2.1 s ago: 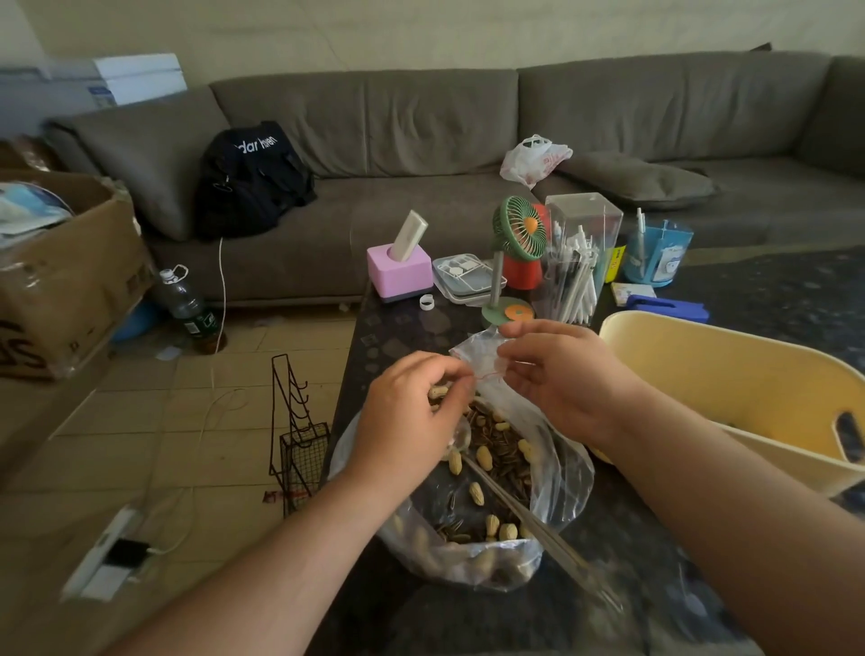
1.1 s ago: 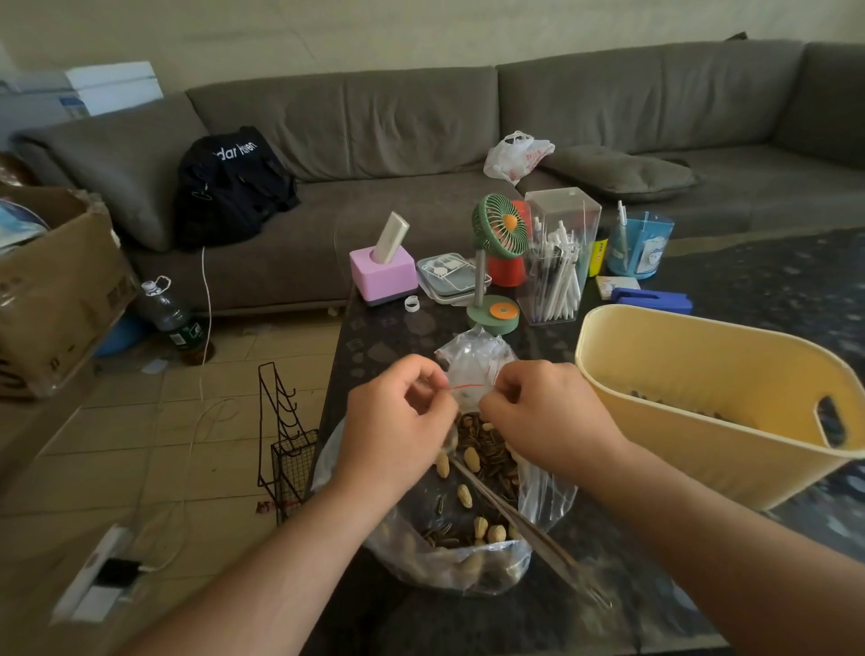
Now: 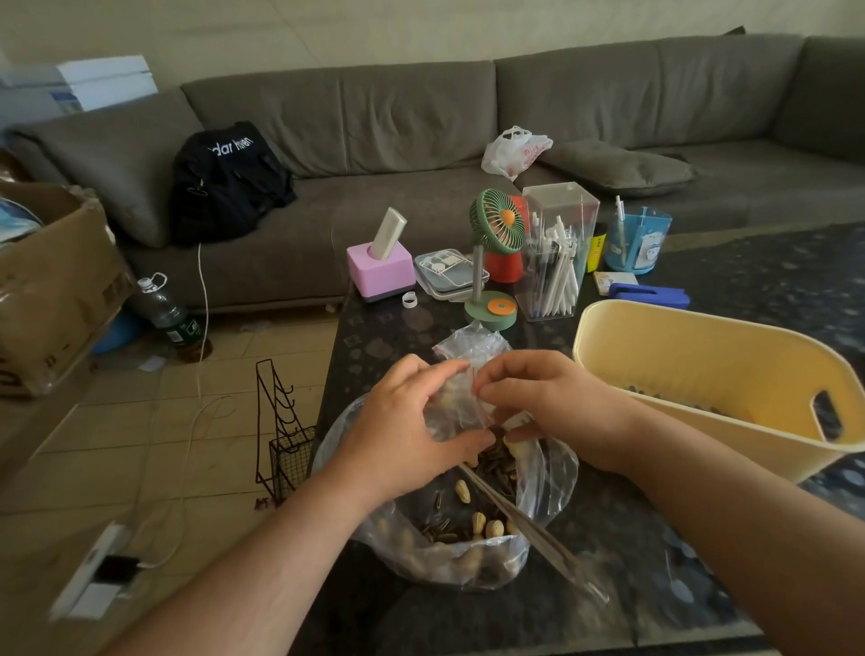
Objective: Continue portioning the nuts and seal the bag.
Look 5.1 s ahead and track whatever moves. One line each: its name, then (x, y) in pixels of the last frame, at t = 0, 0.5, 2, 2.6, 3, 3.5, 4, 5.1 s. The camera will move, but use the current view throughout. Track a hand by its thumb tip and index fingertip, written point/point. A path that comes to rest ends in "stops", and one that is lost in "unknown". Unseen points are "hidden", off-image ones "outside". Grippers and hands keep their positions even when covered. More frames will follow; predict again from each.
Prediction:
small clear zip bag: (457, 406) (432, 392) (425, 382) (418, 398) (432, 425) (423, 380) (419, 378) (443, 438)
metal ladle: (516, 515) (516, 515) (518, 359) (507, 380) (515, 369) (507, 376) (534, 384) (559, 338)
large plastic bag of peanuts and seeds: (453, 490) (453, 490) (453, 490) (453, 490) (455, 484) (456, 483) (448, 481) (449, 472)
left hand: (489, 437)/(469, 357) (457, 405)/(435, 346) (451, 388)/(438, 349) (437, 411)/(424, 370) (456, 423)/(444, 395) (451, 378)/(443, 361) (447, 384)/(440, 361) (476, 449)/(458, 394)
right hand: (480, 393)/(471, 396) (480, 406)/(485, 420) (486, 347)/(490, 370) (481, 372)/(483, 394) (494, 381)/(497, 391) (491, 368)/(505, 396) (508, 385)/(501, 396) (537, 334)/(533, 354)

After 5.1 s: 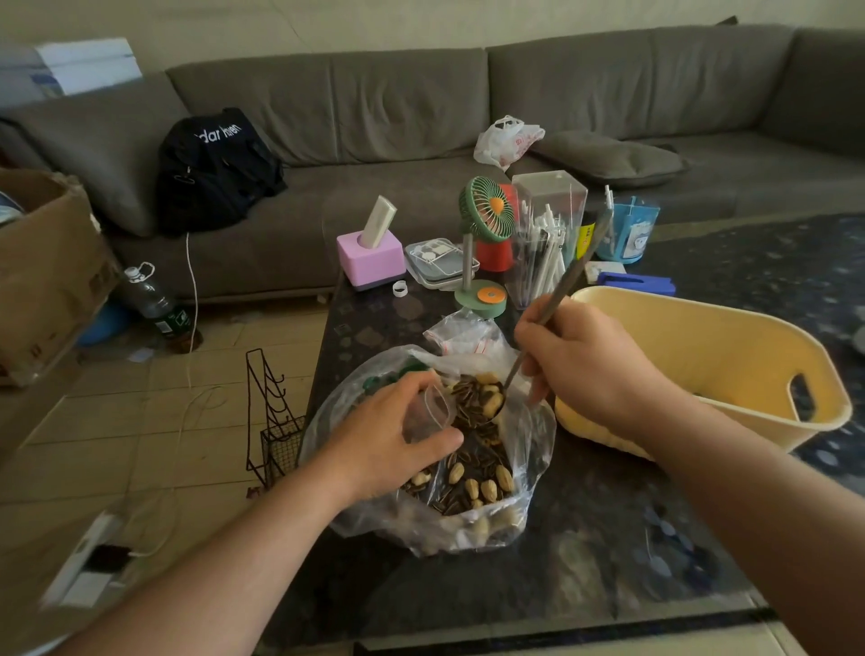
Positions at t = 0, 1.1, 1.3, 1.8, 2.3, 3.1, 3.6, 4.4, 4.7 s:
small clear zip bag: (431, 422) (432, 420) (433, 418) (434, 407) (420, 398) (387, 378) (382, 384) (377, 373) (378, 365)
metal ladle: (543, 322) (500, 310) (500, 307) (495, 312) (482, 334) (494, 358) (465, 386) (463, 382) (480, 380)
left hand: (463, 432)/(446, 380) (468, 427)/(442, 373) (468, 425)/(444, 375) (464, 418)/(445, 389) (452, 413)/(435, 384) (420, 384)/(417, 373) (415, 392)/(413, 385) (410, 375)/(392, 353) (402, 369)/(382, 338)
right hand: (523, 318)/(518, 338) (477, 319)/(507, 349) (476, 316)/(509, 347) (474, 316)/(486, 338) (467, 330)/(464, 334) (474, 365)/(486, 376) (447, 389)/(454, 398) (437, 392)/(444, 407) (451, 378)/(454, 388)

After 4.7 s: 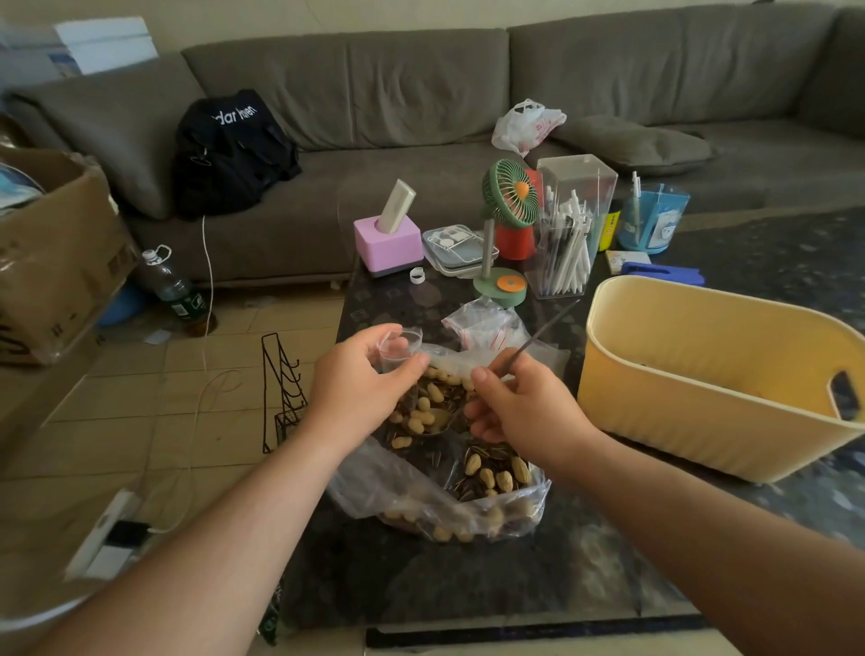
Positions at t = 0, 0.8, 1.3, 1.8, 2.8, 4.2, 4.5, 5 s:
small clear zip bag: (399, 352) (401, 355) (437, 398) (435, 402) (416, 393) (467, 393) (469, 391) (478, 398)
metal ladle: (504, 369) (501, 377) (559, 303) (503, 359) (518, 473) (534, 489) stops
left hand: (423, 356)/(402, 324) (421, 364)/(408, 331) (459, 421)/(452, 371) (464, 419)/(449, 378) (416, 396)/(423, 397) (477, 389)/(482, 363) (485, 400)/(481, 361) (470, 381)/(484, 382)
right hand: (474, 367)/(477, 377) (481, 372)/(481, 382) (540, 305)/(537, 324) (493, 352)/(488, 352) (510, 474)/(478, 455) (476, 375)/(475, 356) (473, 376)/(470, 355) (475, 382)/(474, 350)

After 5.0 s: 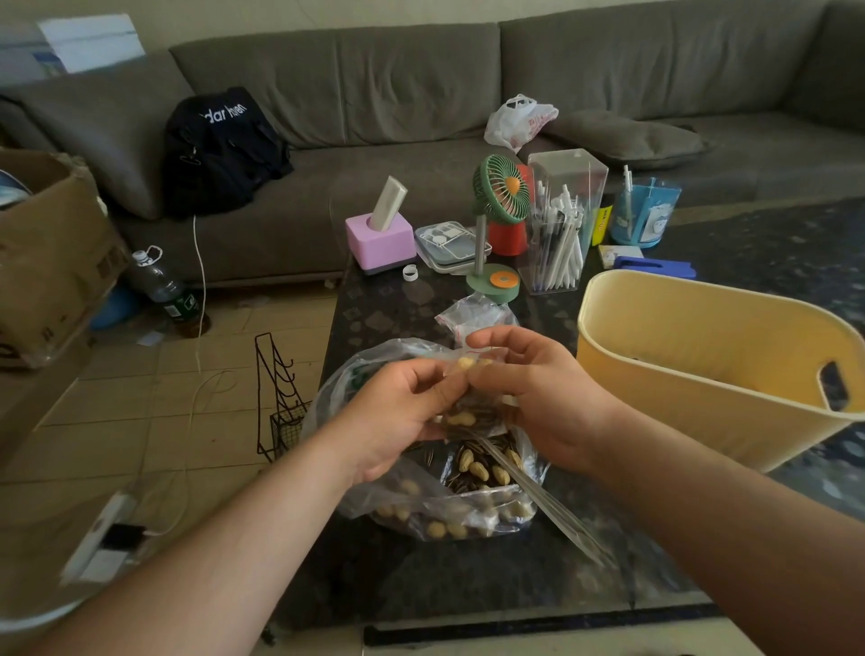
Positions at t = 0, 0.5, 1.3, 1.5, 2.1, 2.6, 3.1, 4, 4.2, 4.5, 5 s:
small clear zip bag: (470, 395) (452, 423) (423, 415) (429, 412) (452, 385) (451, 378) (457, 354) (458, 358) (468, 364) (467, 367) (462, 369)
left hand: (462, 378)/(476, 379) (443, 393)/(464, 409) (417, 368)/(449, 396) (433, 374)/(458, 389) (461, 426)/(463, 367) (460, 419)/(465, 367) (456, 391)/(453, 354) (450, 364)/(454, 355) (460, 370)/(460, 360) (469, 370)/(458, 357) (461, 374)/(468, 344)
right hand: (467, 379)/(466, 347) (452, 380)/(451, 368) (464, 359)/(455, 368) (457, 358)/(448, 382) (459, 350)/(456, 327) (456, 365)/(451, 325) (460, 344)/(448, 346) (461, 343)/(452, 336) (463, 348)/(461, 345) (472, 348)/(479, 352) (469, 338)/(468, 339)

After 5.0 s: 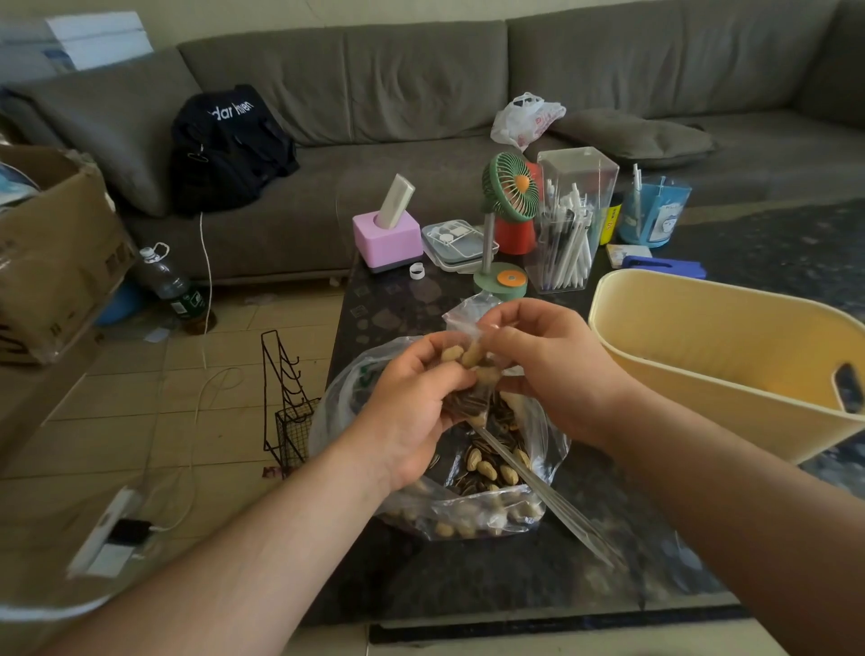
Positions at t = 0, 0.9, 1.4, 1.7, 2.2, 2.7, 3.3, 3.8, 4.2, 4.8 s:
small clear zip bag: (472, 368) (457, 368) (455, 372) (456, 372) (463, 367) (473, 364) (475, 376) (476, 372) (473, 363) (467, 360)
left hand: (471, 373)/(478, 343) (429, 332)/(435, 331) (420, 337)/(439, 342) (419, 339)/(439, 341) (435, 339)/(447, 335) (449, 340)/(457, 328) (455, 343)/(470, 342) (463, 334)/(474, 336) (456, 334)/(461, 337) (437, 335)/(456, 330)

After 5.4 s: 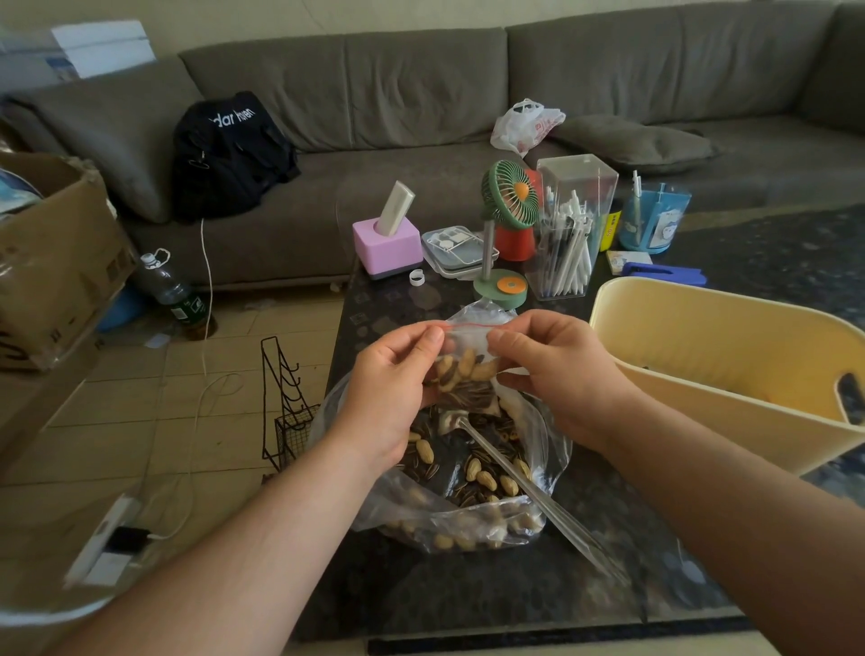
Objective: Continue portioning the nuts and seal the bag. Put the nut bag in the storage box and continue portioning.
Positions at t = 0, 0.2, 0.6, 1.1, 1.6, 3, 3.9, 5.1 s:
small clear zip bag: (466, 367) (467, 363) (477, 340) (462, 372) (471, 379) (478, 360) (716, 281) (613, 398)
yellow plastic storage box: (733, 372) (733, 372) (733, 372) (733, 372) (733, 372) (733, 372) (736, 374) (769, 372)
left hand: (435, 335)/(453, 330) (436, 333)/(453, 324) (467, 347)/(471, 338) (459, 352)/(451, 323) (457, 343)/(455, 329) (470, 356)/(479, 340) (603, 328)/(622, 332) (597, 359)/(592, 300)
right hand: (489, 336)/(495, 348) (489, 328)/(484, 334) (483, 337)/(484, 339) (468, 365)/(465, 358) (471, 354)/(465, 364) (486, 349)/(476, 358) (719, 278)/(709, 267) (611, 416)/(585, 393)

